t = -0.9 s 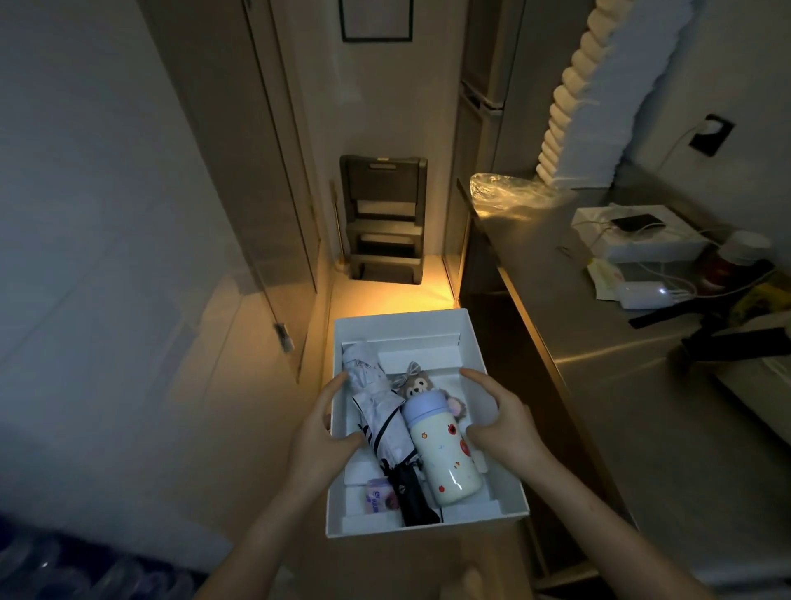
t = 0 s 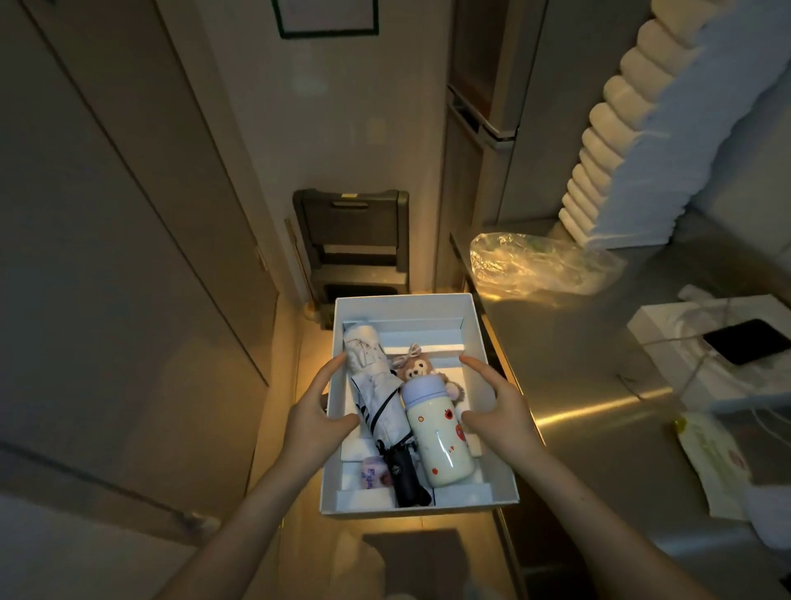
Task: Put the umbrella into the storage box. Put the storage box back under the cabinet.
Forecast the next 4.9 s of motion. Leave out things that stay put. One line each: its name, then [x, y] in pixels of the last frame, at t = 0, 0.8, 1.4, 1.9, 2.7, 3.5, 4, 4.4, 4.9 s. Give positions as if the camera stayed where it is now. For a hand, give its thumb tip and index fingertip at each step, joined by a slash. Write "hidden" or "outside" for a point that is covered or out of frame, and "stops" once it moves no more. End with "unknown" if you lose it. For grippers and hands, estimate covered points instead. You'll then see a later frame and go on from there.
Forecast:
white storage box with contents: [414, 400] [384, 263] [403, 341] [430, 383] [464, 400] [469, 405] [472, 405] [464, 401] [465, 401]
left hand: [358, 415]/[351, 353] [353, 262]/[361, 225] [377, 338]/[386, 308] [409, 377]/[418, 352] [451, 384]/[462, 366] [460, 389]/[472, 372] [467, 386]/[476, 370] [439, 392]/[451, 376] [439, 399]/[450, 379]
right hand: [460, 415]/[459, 357] [407, 275]/[425, 254] [421, 352]/[435, 335] [444, 397]/[456, 383] [472, 417]/[490, 407] [476, 416]/[495, 411] [480, 413]/[501, 408] [459, 423]/[482, 421] [451, 425]/[470, 421]

